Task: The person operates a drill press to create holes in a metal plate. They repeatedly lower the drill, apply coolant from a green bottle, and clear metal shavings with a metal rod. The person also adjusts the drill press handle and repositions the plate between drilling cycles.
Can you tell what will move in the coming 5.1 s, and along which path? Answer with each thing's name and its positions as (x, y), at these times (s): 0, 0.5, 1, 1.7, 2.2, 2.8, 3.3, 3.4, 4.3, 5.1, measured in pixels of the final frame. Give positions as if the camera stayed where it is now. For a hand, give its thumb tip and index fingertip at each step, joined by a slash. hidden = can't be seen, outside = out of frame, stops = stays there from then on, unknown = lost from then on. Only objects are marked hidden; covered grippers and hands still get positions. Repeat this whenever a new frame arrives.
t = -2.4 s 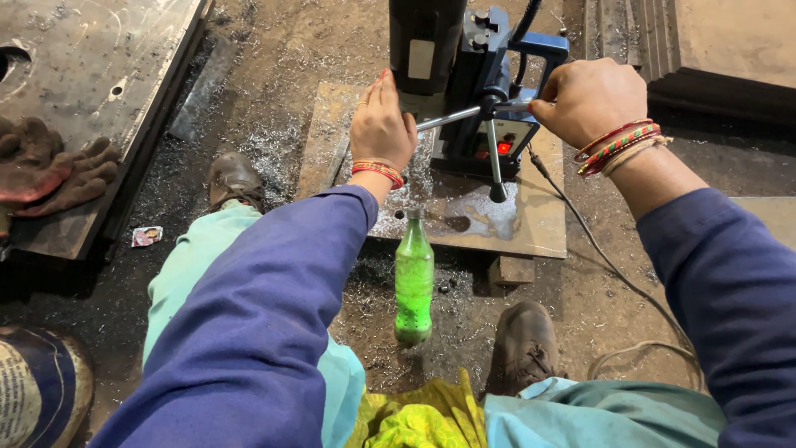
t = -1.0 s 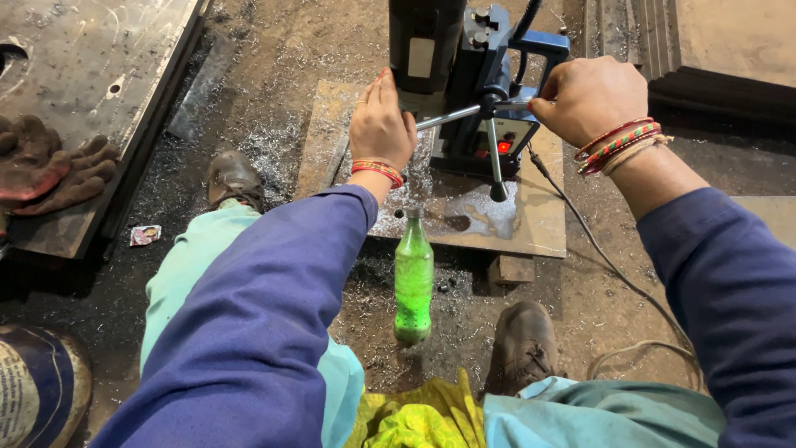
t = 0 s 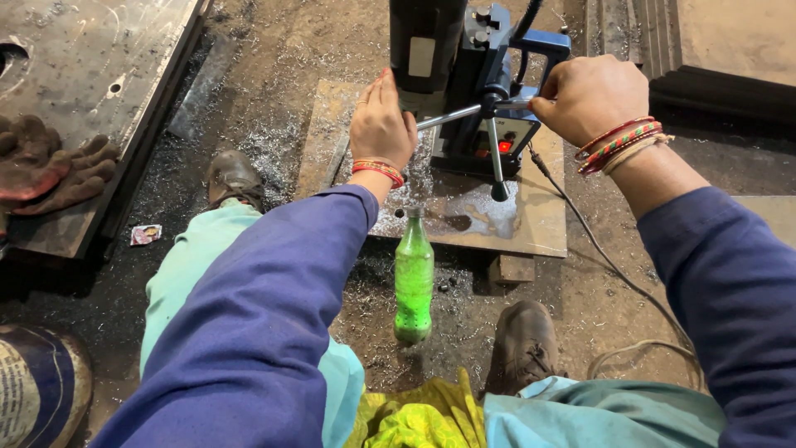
right hand: (530, 106)/(550, 101) (530, 106)/(550, 100) (530, 105)/(550, 100) (531, 107)/(551, 100) (530, 106)/(551, 98) (530, 105)/(553, 99) (532, 105)/(551, 100) (534, 96)/(554, 95) (612, 48)/(564, 79) (596, 40)/(585, 101)

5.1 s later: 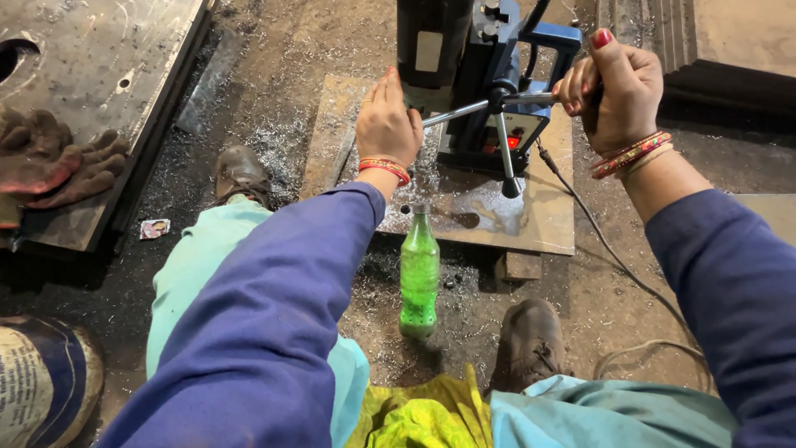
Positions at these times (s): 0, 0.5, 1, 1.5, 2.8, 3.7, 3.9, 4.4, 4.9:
green plastic bottle: (419, 273) (419, 273) (419, 273) (419, 273) (425, 267) (433, 256) stops
left hand: (405, 108)/(389, 67) (405, 108)/(389, 68) (405, 108)/(388, 68) (405, 108)/(389, 68) (435, 273)/(386, 261) (453, 267)/(415, 259) (452, 254)/(419, 255) (448, 254)/(422, 256) (445, 251)/(424, 256)

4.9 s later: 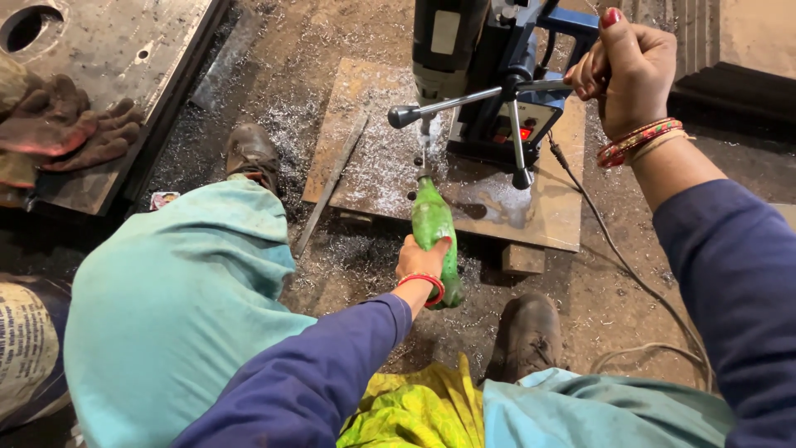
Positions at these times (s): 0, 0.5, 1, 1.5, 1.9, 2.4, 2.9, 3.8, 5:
green plastic bottle: (434, 239) (435, 240) (434, 240) (435, 242) (425, 252) (417, 261) stops
left hand: (448, 240)/(427, 244) (449, 242)/(426, 244) (449, 243)/(425, 246) (450, 247)/(423, 247) (443, 273)/(403, 252) (401, 181)/(384, 183) (358, 92)/(364, 84) (442, 120)/(414, 125) (449, 122)/(429, 126)

